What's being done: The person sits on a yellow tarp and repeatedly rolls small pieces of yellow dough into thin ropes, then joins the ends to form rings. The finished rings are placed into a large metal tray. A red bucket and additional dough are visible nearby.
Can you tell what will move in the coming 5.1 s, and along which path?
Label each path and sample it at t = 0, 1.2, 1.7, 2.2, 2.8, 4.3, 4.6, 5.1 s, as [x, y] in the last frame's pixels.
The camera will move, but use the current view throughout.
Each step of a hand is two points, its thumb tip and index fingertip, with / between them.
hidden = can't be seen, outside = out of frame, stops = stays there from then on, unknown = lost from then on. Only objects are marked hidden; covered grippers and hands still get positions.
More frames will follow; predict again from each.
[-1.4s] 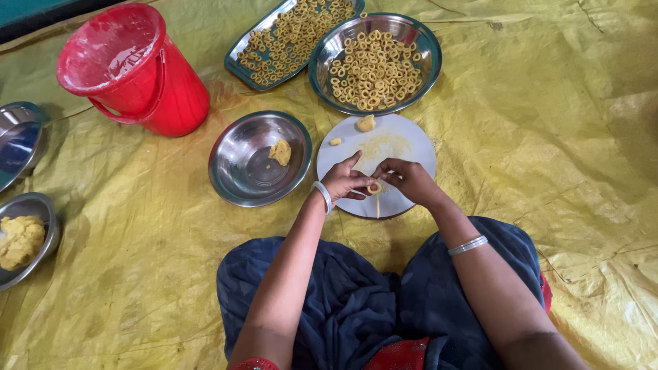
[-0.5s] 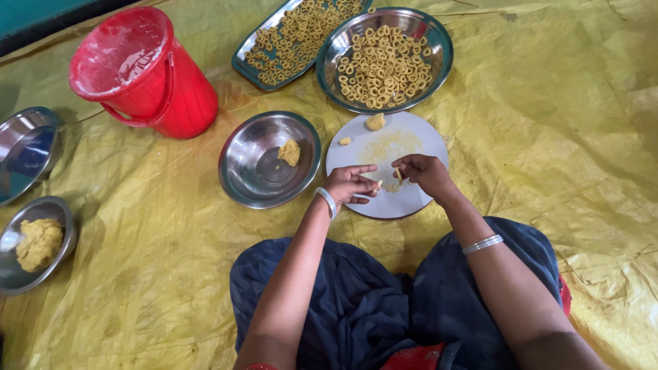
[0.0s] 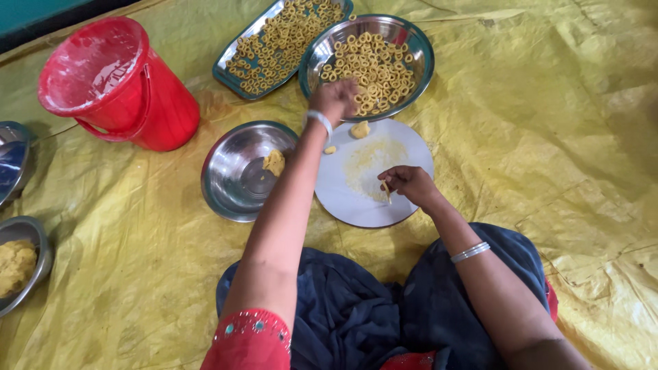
short yellow dough strand / ring: [387, 189] [379, 184] [377, 187] [377, 204] [374, 194] hidden hidden hidden
small yellow dough piece / rope: [330, 149] [330, 149] [330, 149] [330, 149] [330, 149] [361, 158] [383, 198] [381, 189]
left hand: [351, 98]/[356, 85] [367, 175]/[373, 177] [375, 183]/[377, 187] [374, 195]/[373, 201] [365, 186]/[369, 194] [358, 164]/[359, 156] [374, 200]/[377, 191] [405, 220]/[399, 184]
right hand: [387, 177]/[381, 179] [386, 178]/[385, 167] [385, 184]/[380, 172] [380, 197]/[377, 190] [401, 182]/[393, 184] [401, 173]/[393, 168] [405, 168]/[399, 161] [406, 168]/[402, 161]

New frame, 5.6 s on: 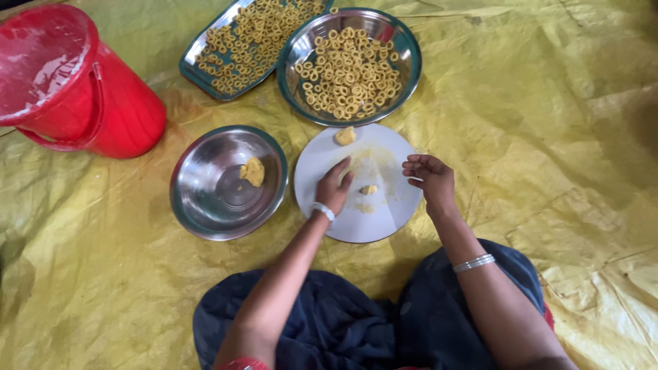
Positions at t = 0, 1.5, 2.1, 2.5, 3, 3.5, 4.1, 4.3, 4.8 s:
small yellow dough piece / rope: [368, 189] [385, 220] hidden hidden hidden hidden hidden hidden hidden
left hand: [352, 175]/[348, 160] [339, 223]/[322, 176] [339, 224]/[322, 176] [339, 223]/[323, 175] [341, 220]/[324, 173] [342, 221]/[325, 172] stops
right hand: [415, 168]/[410, 161] [343, 233]/[362, 197] [365, 223]/[376, 187] [352, 231]/[368, 196] [360, 187]/[383, 154] [378, 151]/[399, 123] [364, 183]/[374, 149] [347, 232]/[344, 193] [348, 207]/[348, 181]

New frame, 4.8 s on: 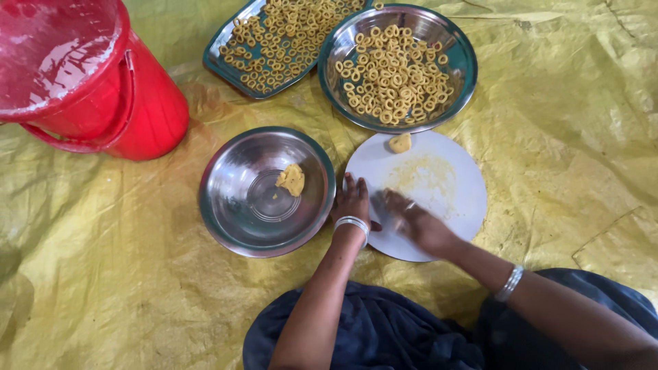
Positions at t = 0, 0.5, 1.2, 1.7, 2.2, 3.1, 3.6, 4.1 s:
small yellow dough piece / rope: hidden hidden hidden hidden [429, 200] [415, 203] [414, 197] [395, 200]
left hand: [381, 230]/[360, 174] [376, 220]/[360, 172] [379, 230]/[360, 175] [380, 228]/[361, 172] [379, 224]/[361, 169] [396, 188]/[399, 173] [386, 189]/[387, 181] [375, 228]/[361, 167]
right hand: [393, 220]/[390, 191] [374, 211]/[392, 173] [432, 183]/[470, 158] [403, 187]/[430, 153] [429, 165]/[428, 142] [445, 194]/[441, 185] [432, 187]/[451, 151] [408, 199]/[428, 159]

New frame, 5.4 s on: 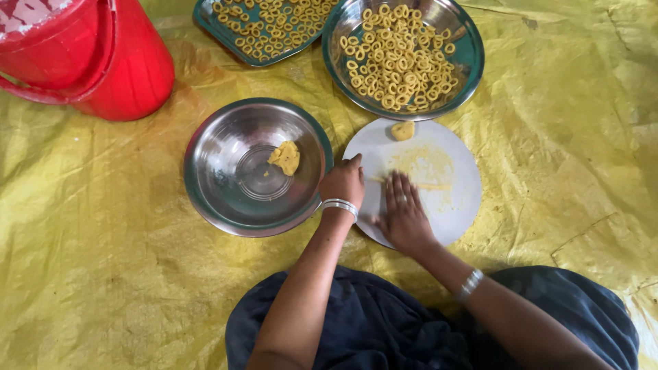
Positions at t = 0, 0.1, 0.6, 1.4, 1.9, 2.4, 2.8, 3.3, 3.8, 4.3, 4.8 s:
small yellow dough piece / rope: [419, 186] [408, 194] [415, 185] [420, 193] [429, 201] [429, 171] [407, 190] [397, 191] [401, 168] [400, 194] [427, 209]
left hand: [360, 169]/[360, 156] [360, 170]/[359, 156] [361, 169]/[360, 154] [356, 160]/[354, 139] [344, 151]/[340, 128] [345, 153]/[340, 129] [344, 151]/[340, 127] [344, 154]/[342, 130] [346, 156]/[344, 131] [344, 155]/[341, 130] [330, 145]/[322, 122]
right hand: [372, 215]/[391, 177] [371, 238]/[391, 198] [364, 206]/[382, 168] [367, 214]/[385, 171] [357, 205]/[364, 160] [353, 172]/[359, 129] [418, 162]/[448, 128] [407, 182]/[433, 146] [413, 143]/[448, 112] [440, 175]/[478, 143] [347, 210]/[352, 163]

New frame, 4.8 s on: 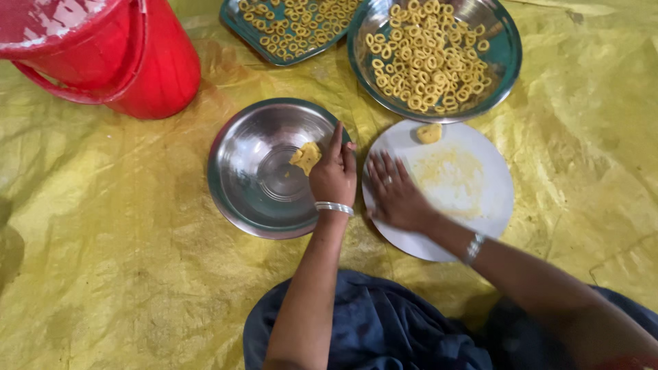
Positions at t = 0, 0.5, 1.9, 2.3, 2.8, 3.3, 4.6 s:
small yellow dough piece / rope: [448, 213] [445, 210] [412, 187] [408, 176] [425, 201] [420, 209] [397, 200]
left hand: [346, 146]/[339, 121] [346, 145]/[335, 120] [352, 149]/[346, 125] [356, 150]/[350, 125] [377, 187]/[378, 168] [424, 225]/[425, 223] [430, 211]/[424, 201]
right hand: [364, 211]/[370, 163] [363, 215]/[364, 170] [425, 186]/[453, 149] [428, 176]/[452, 136] [476, 215]/[480, 202] [463, 219]/[462, 217] [451, 211]/[448, 201]

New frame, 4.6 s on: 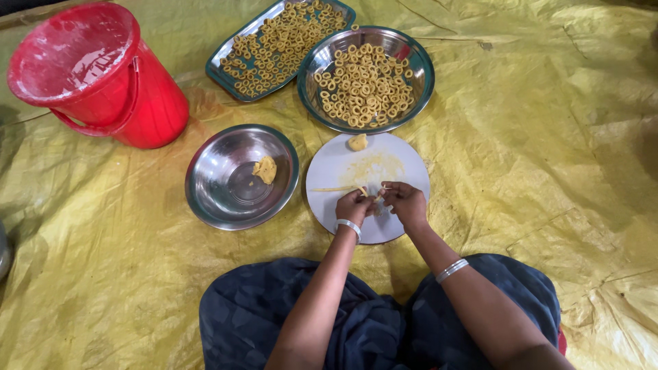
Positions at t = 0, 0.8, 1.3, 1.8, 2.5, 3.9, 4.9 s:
small yellow dough piece / rope: [344, 189] [350, 187] [351, 186] [354, 191] [358, 191] [367, 192] [371, 205]
yellow dough ring: hidden [373, 196] [371, 201] [368, 211] [368, 227] hidden hidden
left hand: [373, 197]/[370, 191] [367, 189]/[369, 192] [369, 193]/[369, 194] [366, 204]/[353, 192] [367, 217]/[371, 214] [358, 189]/[359, 188] [366, 202]/[352, 182]
right hand: [383, 193]/[383, 187] [377, 197]/[381, 192] [374, 199]/[378, 175] [377, 201]/[370, 193] [390, 192]/[382, 194] [383, 190]/[378, 182] [375, 198]/[376, 192]

